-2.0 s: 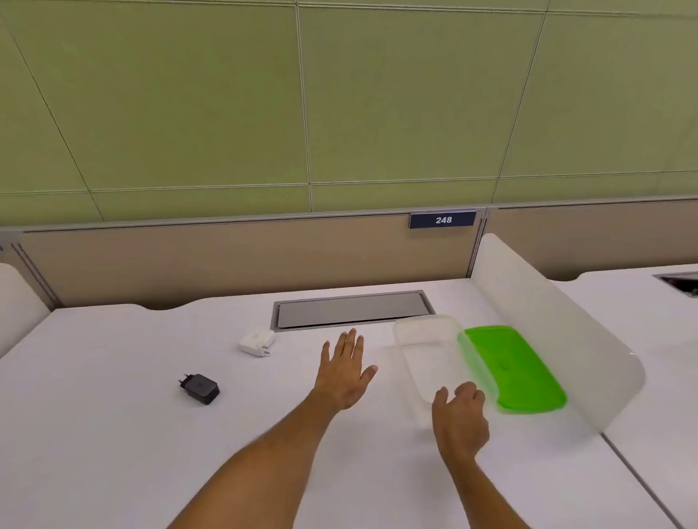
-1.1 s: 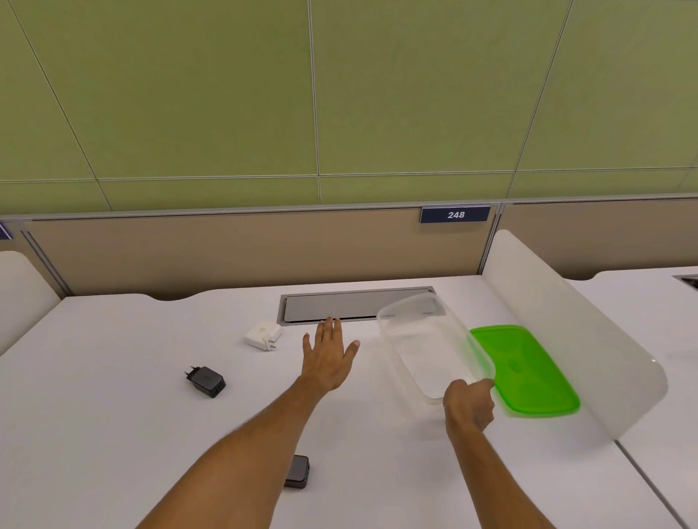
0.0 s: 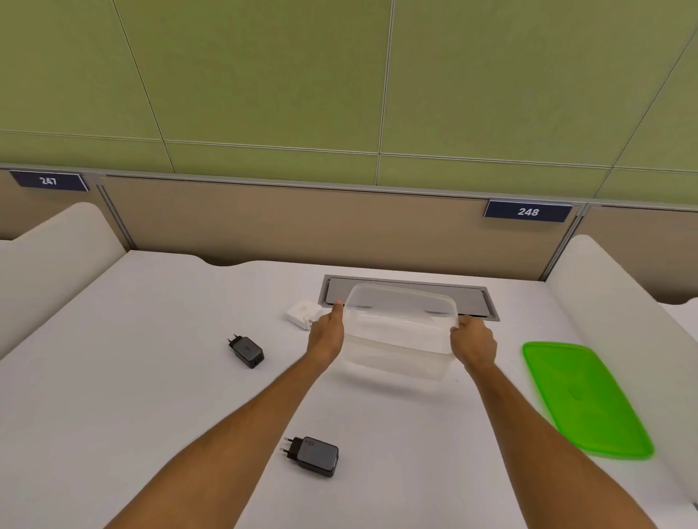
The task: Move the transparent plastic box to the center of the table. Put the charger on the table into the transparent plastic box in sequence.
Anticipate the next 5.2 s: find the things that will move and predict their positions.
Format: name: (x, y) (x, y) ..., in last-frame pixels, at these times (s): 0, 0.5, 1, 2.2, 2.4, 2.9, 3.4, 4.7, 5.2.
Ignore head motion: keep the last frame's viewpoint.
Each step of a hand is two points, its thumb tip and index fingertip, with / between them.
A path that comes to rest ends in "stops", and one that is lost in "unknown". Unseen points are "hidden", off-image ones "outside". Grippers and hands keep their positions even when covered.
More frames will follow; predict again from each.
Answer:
larger dark gray charger: (315, 455) (315, 455) (315, 455) (315, 455) (315, 455) (305, 452) (324, 391) (414, 348) (417, 351)
left hand: (338, 299)/(349, 325) (335, 314)/(347, 335) (337, 321)/(350, 342) (277, 397)/(269, 377) (278, 403)/(269, 379) stops
right hand: (459, 333)/(455, 330) (454, 334)/(449, 321) (457, 342)/(447, 337) (327, 383)/(327, 361) (313, 420)/(318, 398) (303, 464)/(314, 439) (319, 400)/(332, 390) (411, 350)/(421, 343) (421, 356)/(426, 347)

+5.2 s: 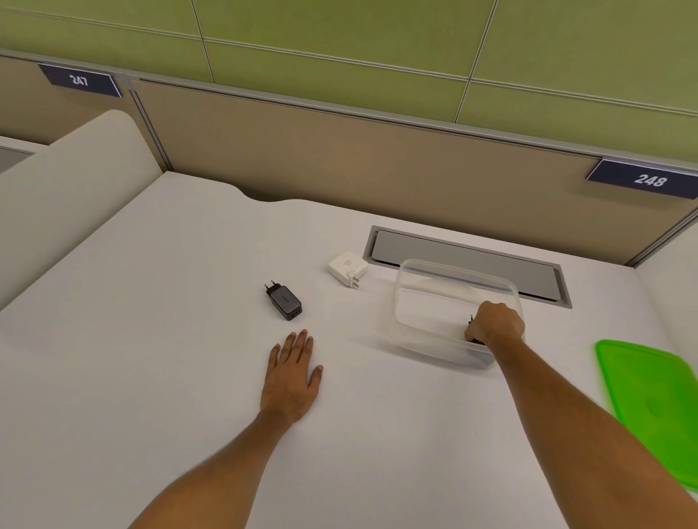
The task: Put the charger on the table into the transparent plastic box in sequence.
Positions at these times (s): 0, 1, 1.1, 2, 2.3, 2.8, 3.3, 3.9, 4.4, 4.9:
smaller dark gray charger: (285, 301) (285, 301) (285, 301) (280, 296) (282, 295) (333, 244) (421, 265) (442, 321) stops
right hand: (477, 338)/(485, 329) (344, 282)/(352, 282) (323, 291)/(333, 292) (283, 308)/(292, 301) (288, 304)/(296, 297) (341, 256)/(349, 253) (423, 277)/(436, 283) (439, 329)/(459, 321) (440, 318)/(463, 315) (405, 266)/(410, 268)

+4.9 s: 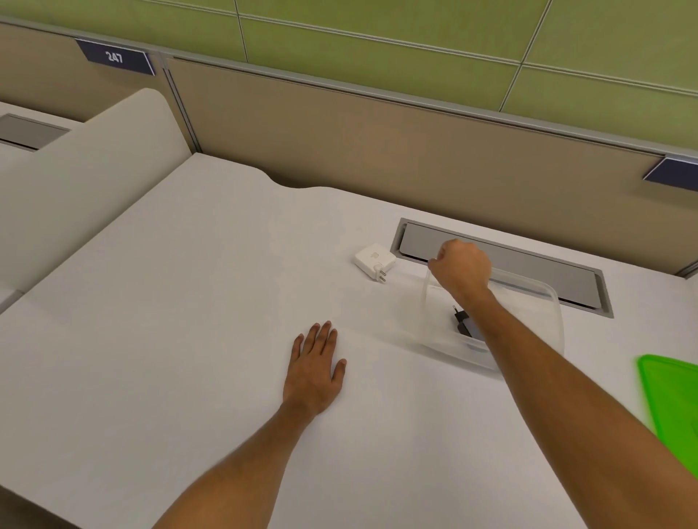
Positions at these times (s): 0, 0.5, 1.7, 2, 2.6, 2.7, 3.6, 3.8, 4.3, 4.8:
white square charger: (375, 261) (375, 261) (367, 262) (382, 255) (442, 248) (456, 262) (448, 313) (445, 314) (438, 316) (444, 314)
right hand: (438, 263)/(443, 265) (384, 272)/(393, 260) (368, 276)/(384, 253) (374, 269)/(390, 241) (434, 263)/(460, 239) (446, 272)/(474, 250) (435, 310)/(458, 298) (433, 313)/(459, 297) (425, 315)/(454, 303) (462, 287)/(484, 298)

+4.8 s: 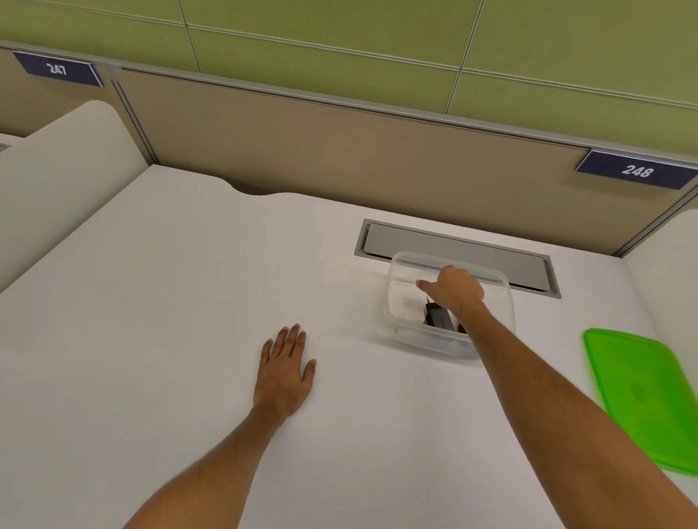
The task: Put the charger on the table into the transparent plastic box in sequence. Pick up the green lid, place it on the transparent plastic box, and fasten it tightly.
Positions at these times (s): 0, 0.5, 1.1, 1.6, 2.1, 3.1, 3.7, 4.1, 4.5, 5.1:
green plastic lid: (645, 396) (645, 396) (645, 396) (644, 393) (658, 370) (516, 271) (466, 276) (448, 279) (443, 289) (439, 296)
left hand: (309, 359)/(299, 331) (311, 362)/(300, 332) (319, 360)/(311, 333) (375, 341)/(367, 308) (421, 345)/(415, 306) (459, 295)/(442, 266) (424, 287)/(403, 257) (407, 290)/(399, 269) (400, 297)/(394, 280) (398, 296)/(398, 284)
right hand: (422, 280)/(442, 288) (508, 294)/(521, 313) (618, 420)/(628, 426) (632, 453)/(630, 446) (675, 409)/(676, 407) (676, 241)/(658, 238) (589, 261)/(582, 248) (524, 264)/(534, 251) (505, 272)/(514, 262) (497, 280)/(506, 268)

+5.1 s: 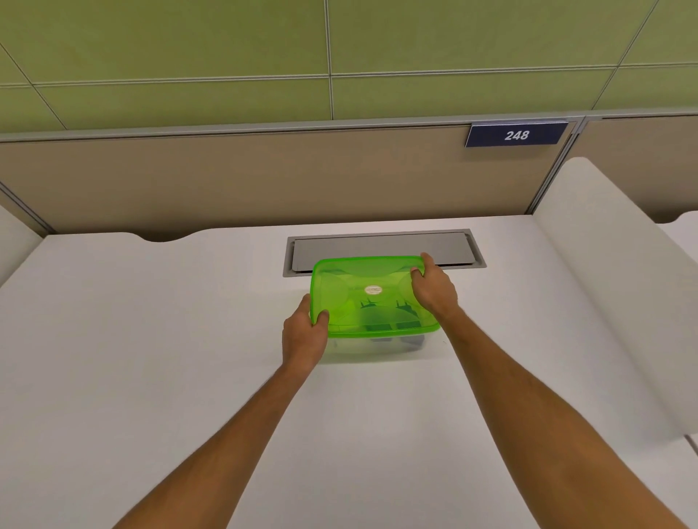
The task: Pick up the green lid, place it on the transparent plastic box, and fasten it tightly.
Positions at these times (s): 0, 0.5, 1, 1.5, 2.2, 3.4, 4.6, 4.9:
left hand: (322, 311)/(320, 299) (319, 271)/(318, 272) (320, 261)/(324, 274) (320, 261)/(321, 280) (371, 275)/(355, 253) (368, 275)/(359, 256) (342, 274)/(330, 259) (329, 295)/(311, 301)
right hand: (416, 268)/(424, 253) (416, 267)/(425, 254) (414, 267)/(425, 255) (414, 268)/(424, 257) (413, 252)/(417, 265) (422, 239)/(423, 265) (435, 277)/(438, 300) (435, 278)/(439, 300)

